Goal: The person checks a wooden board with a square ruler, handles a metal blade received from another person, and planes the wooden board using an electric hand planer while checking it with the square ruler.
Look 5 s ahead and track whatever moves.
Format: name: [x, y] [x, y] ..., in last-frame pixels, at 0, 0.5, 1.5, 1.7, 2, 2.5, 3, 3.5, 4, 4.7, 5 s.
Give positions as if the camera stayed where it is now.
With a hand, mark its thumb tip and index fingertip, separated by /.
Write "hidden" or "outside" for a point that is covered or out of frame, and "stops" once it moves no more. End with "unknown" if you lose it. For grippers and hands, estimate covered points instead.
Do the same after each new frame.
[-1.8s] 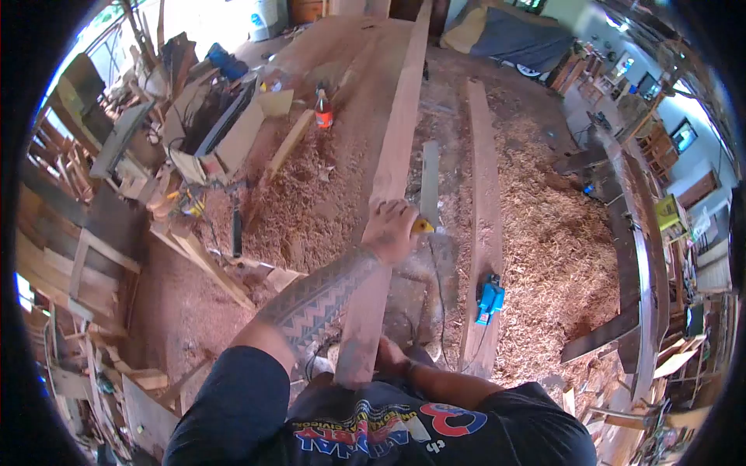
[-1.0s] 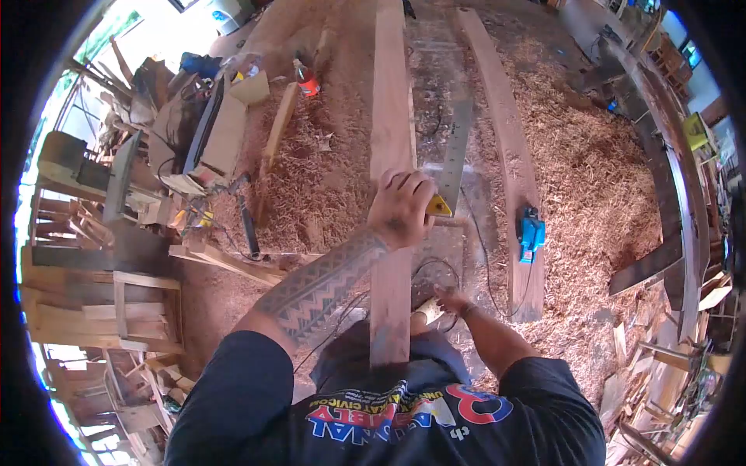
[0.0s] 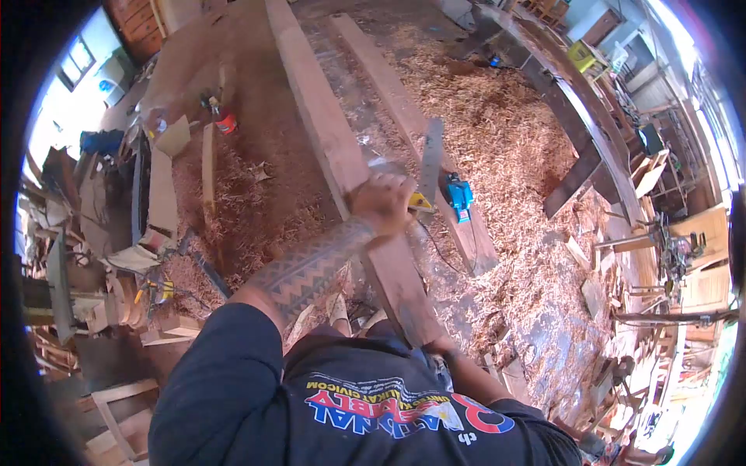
square ruler with yellow handle: [428, 181] [363, 157] [362, 155] [365, 154] [367, 148] [358, 141] [359, 144] [399, 204] [459, 338] [344, 333] [343, 334]
left hand: [411, 212]/[408, 193] [364, 155]/[358, 143] [360, 157]/[352, 143] [363, 160]/[354, 145] [360, 161]/[352, 144] [355, 156]/[346, 142] [349, 162]/[346, 144] [400, 207]/[403, 194] [452, 333]/[479, 328] [393, 266]/[381, 227] [390, 263]/[376, 225]
right hand: [415, 344]/[423, 336] [429, 325]/[433, 324] [435, 337]/[438, 336] [436, 343]/[440, 345] [442, 352]/[445, 358] [419, 338]/[424, 338] [410, 348]/[416, 350] [406, 368]/[414, 365] [443, 356]/[447, 350] [337, 332]/[330, 337] [332, 336]/[328, 341]

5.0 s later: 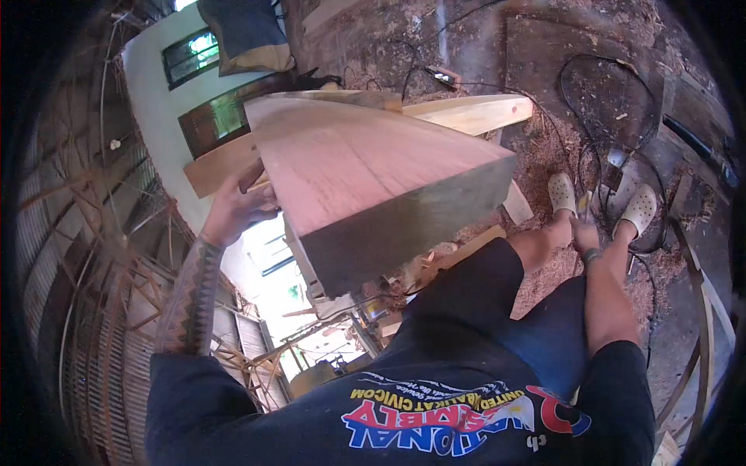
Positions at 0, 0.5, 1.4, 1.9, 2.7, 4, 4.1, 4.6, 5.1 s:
square ruler with yellow handle: [586, 204] [599, 205] [624, 89] [115, 299] [212, 182] [265, 146] [260, 147] [260, 147] [252, 140]
left hand: [274, 187]/[273, 163] [273, 188]/[270, 162] [295, 191]/[277, 174] [198, 274]/[207, 228] [224, 219]/[225, 207] [424, 310]/[433, 306] [432, 312]/[439, 309] [452, 323]/[455, 319] [396, 250]/[400, 244]
right hand: [572, 219]/[577, 227] [580, 220]/[579, 232] [615, 144]/[622, 137] [161, 334]/[158, 323] [224, 158]/[223, 149] [266, 123]/[264, 122] [262, 124]/[260, 123] [265, 124]/[264, 124] [331, 58]/[325, 35]

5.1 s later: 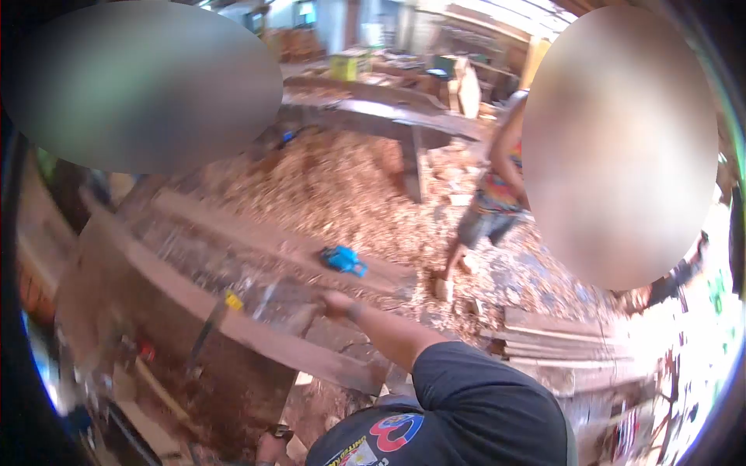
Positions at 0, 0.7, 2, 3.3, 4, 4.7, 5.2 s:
left hand: [288, 433]/[286, 431] [361, 352]/[359, 344] [366, 351]/[355, 339] [364, 342]/[356, 337] [371, 347]/[356, 350] [364, 254]/[358, 255] [313, 291]/[311, 292]
right hand: [315, 313]/[312, 299] [436, 422]/[437, 416] [475, 369]/[475, 367] [493, 376]/[494, 378] [498, 379]/[500, 383] [491, 316]/[494, 319] [544, 209]/[550, 212]

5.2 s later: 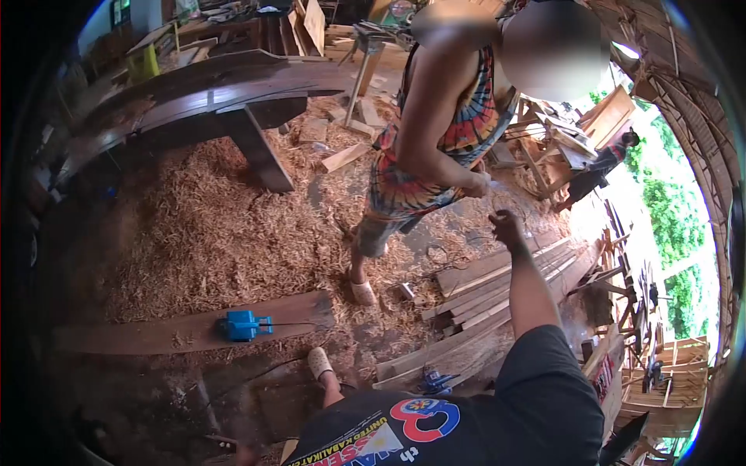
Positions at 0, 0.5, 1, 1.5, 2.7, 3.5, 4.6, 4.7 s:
slotted metal planer blade: hidden hidden hidden [506, 206] [489, 208] [452, 279] [440, 331] [441, 334]
left hand: [259, 443]/[256, 440] [256, 436]/[256, 437] [235, 414]/[237, 417] [264, 393]/[259, 392] [275, 408]/[268, 405] [399, 299]/[395, 289] [451, 354]/[431, 352] [452, 356]/[434, 355]
right hand: [488, 215]/[494, 213] [497, 190]/[497, 195] [496, 202]/[501, 204] [509, 215]/[508, 213] [495, 208]/[489, 213] [462, 286]/[445, 278] [448, 319]/[432, 315] [449, 322]/[433, 319]

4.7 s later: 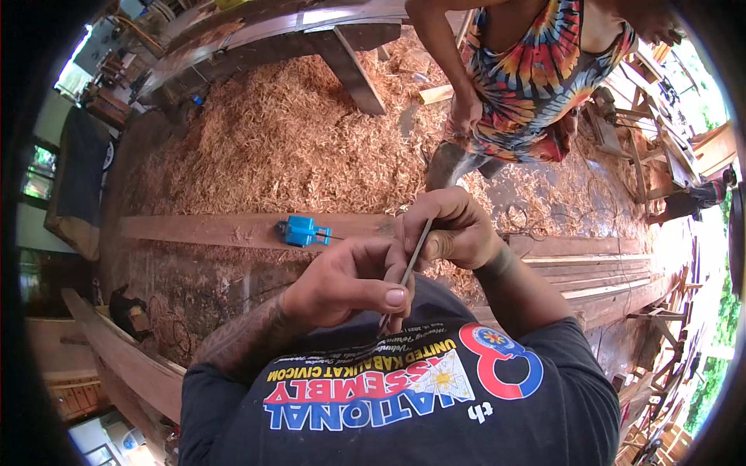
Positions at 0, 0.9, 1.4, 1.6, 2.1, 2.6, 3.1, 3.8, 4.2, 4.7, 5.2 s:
slotted metal planer blade: [408, 266] [415, 286] [418, 279] [426, 274] [416, 266] [419, 269] [417, 269] [418, 275] [416, 278] [415, 279] [376, 254]
left hand: [400, 298]/[389, 288] [406, 326]/[372, 311] [409, 324]/[372, 304] [420, 313]/[373, 300] [410, 301]/[371, 296] [413, 304]/[380, 300] [416, 323]/[386, 300] [419, 326]/[387, 310] [412, 338]/[390, 307] [413, 337]/[396, 307] [354, 215]/[395, 247]
right hand: [426, 256]/[411, 245] [431, 274]/[423, 273] [435, 271]/[421, 266] [431, 271]/[421, 270] [422, 265]/[412, 266] [431, 273]/[415, 269] [432, 253]/[422, 260] [434, 269]/[419, 266] [426, 263]/[418, 265] [434, 263]/[417, 265] [389, 215]/[381, 226]

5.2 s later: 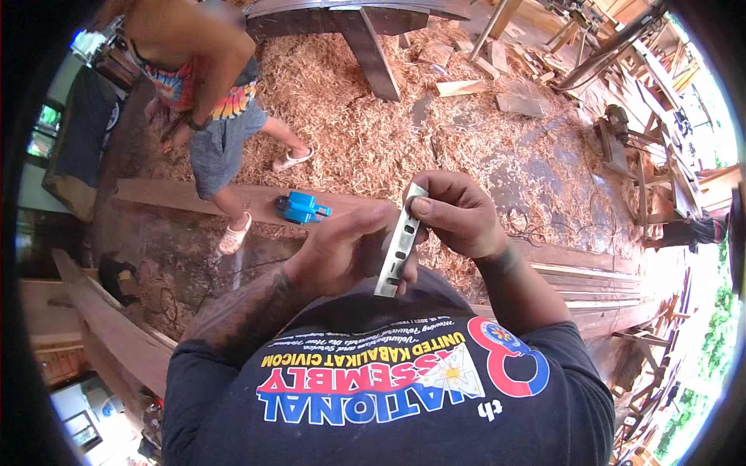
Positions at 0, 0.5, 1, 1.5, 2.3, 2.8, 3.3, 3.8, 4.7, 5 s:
slotted metal planer blade: [400, 241] [390, 244] [384, 235] [313, 265] [186, 328] [177, 371] [171, 387] [171, 378] [174, 353] [173, 276]
left hand: [382, 198]/[418, 236] [382, 200]/[419, 234] [373, 192]/[416, 232] [309, 254]/[327, 245] [169, 319]/[181, 318] [154, 361]/[169, 357] [150, 376]/[165, 373] [161, 366]/[169, 365] [158, 417]/[156, 408] [114, 427]/[103, 411]
right hand: [419, 202]/[407, 213] [415, 209]/[399, 212] [408, 202]/[397, 207] [306, 219]/[312, 229] [176, 313]/[180, 314] [160, 352]/[166, 354] [152, 371]/[160, 374] [146, 361]/[155, 365] [153, 334]/[163, 342] [167, 296]/[179, 307]

